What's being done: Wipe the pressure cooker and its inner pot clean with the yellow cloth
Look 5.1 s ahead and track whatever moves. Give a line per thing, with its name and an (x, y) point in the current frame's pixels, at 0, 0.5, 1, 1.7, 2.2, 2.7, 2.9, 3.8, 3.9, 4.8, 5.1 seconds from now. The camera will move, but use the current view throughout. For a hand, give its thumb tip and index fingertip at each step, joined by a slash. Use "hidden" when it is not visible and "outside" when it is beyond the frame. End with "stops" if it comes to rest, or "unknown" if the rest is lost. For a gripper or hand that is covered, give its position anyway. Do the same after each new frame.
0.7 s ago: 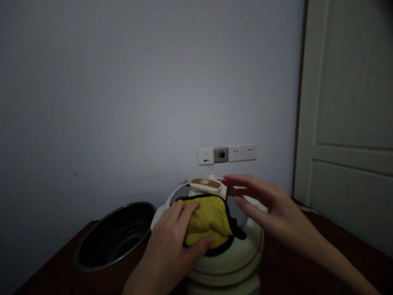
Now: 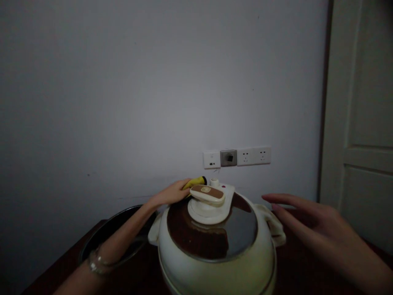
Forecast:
yellow cloth with black trim: (195, 183) (198, 179) (179, 197) (175, 206) (196, 284) (211, 285) (257, 214) (218, 178) (221, 179) (236, 186) (241, 188)
left hand: (196, 189)/(201, 187) (201, 188)/(201, 191) (179, 201)/(180, 207) (175, 207)/(180, 209) outside/(195, 265) (170, 259)/(176, 239) (169, 236)/(173, 219) (176, 236)/(185, 223) stops
right hand: (272, 209)/(262, 201) (264, 236)/(253, 207) (266, 236)/(257, 210) (265, 236)/(251, 213) (265, 248)/(250, 213) outside/(206, 282) (275, 212)/(251, 196) (217, 177)/(224, 187) (219, 179)/(228, 188) unknown

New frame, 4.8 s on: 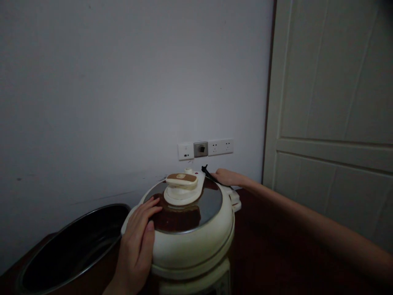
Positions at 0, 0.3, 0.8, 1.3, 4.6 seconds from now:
yellow cloth with black trim: (207, 172) (211, 174) (243, 194) (258, 252) (284, 286)
left hand: (152, 225)/(162, 211) (151, 226)/(161, 210) (151, 225)/(163, 211) (152, 224)/(163, 212) outside

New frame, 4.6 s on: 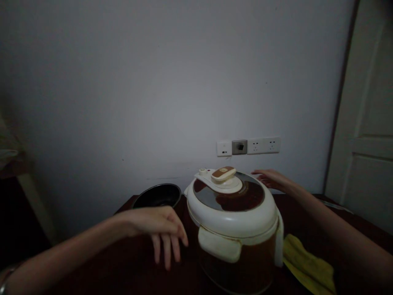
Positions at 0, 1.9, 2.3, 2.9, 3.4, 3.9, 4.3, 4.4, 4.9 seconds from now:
yellow cloth with black trim: (308, 265) (308, 265) (308, 265) (308, 265) (310, 261) (305, 245) (291, 226) (281, 238) (282, 228)
white and brown pressure cooker: (235, 227) (229, 218) (229, 219) (229, 215) (231, 222) stops

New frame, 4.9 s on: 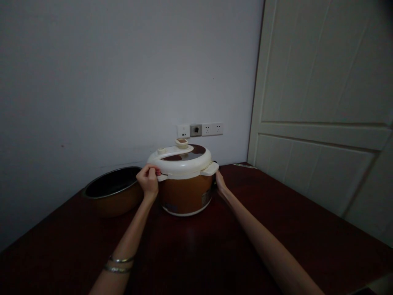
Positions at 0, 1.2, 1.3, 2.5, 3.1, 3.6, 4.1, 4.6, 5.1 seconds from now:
yellow cloth with black trim: (216, 177) (208, 188) (209, 190) (179, 208) (192, 206) (207, 194) (215, 192) (223, 178) (217, 176)
left hand: (154, 170)/(159, 171) (154, 170)/(159, 171) (154, 170)/(159, 171) (152, 169)/(157, 170) (153, 170)/(158, 171) (183, 186)/(186, 188) (208, 206)/(213, 199) (218, 189)/(221, 179) (216, 190)/(218, 183)
right hand: (214, 168)/(209, 167) (208, 186)/(214, 172) (208, 193)/(214, 178) (184, 215)/(171, 216) (197, 214)/(184, 215) (210, 208)/(201, 197) (235, 184)/(230, 185) (235, 187)/(231, 189) (235, 188)/(229, 190)

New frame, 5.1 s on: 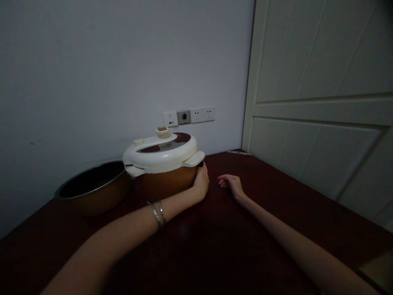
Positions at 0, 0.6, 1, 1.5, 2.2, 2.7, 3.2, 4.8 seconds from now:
yellow cloth with black trim: (201, 167) (195, 189) (203, 168) (175, 193) (179, 185) (198, 181) (199, 178) (154, 191)
left hand: (205, 180)/(207, 172) (196, 201)/(205, 192) (205, 177)/(208, 169) (178, 206)/(186, 193) (184, 199)/(193, 183) (204, 192)/(208, 186) (207, 190)/(208, 181) (161, 193)/(154, 178)
right hand: (224, 178)/(219, 179) (222, 179)/(217, 181) (223, 179)/(218, 181) (222, 180)/(217, 182) (221, 181)/(217, 183) (221, 181)/(217, 183) (222, 181)/(217, 183) (218, 184)/(214, 187)

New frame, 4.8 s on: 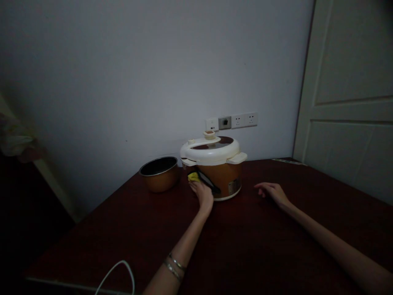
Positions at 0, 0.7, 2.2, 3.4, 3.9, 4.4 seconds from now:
yellow cloth with black trim: (200, 179) (222, 172) (243, 178) (227, 170) (237, 176) hidden
left hand: (205, 182)/(200, 170) (229, 179)/(225, 160) (245, 185)/(249, 181) (234, 169)/(234, 165) (224, 176)/(227, 158) (190, 151)/(189, 157)
right hand: (260, 185)/(255, 188) (259, 186)/(255, 189) (265, 183)/(258, 185) (245, 159)/(232, 164) (238, 169)/(237, 165) unknown

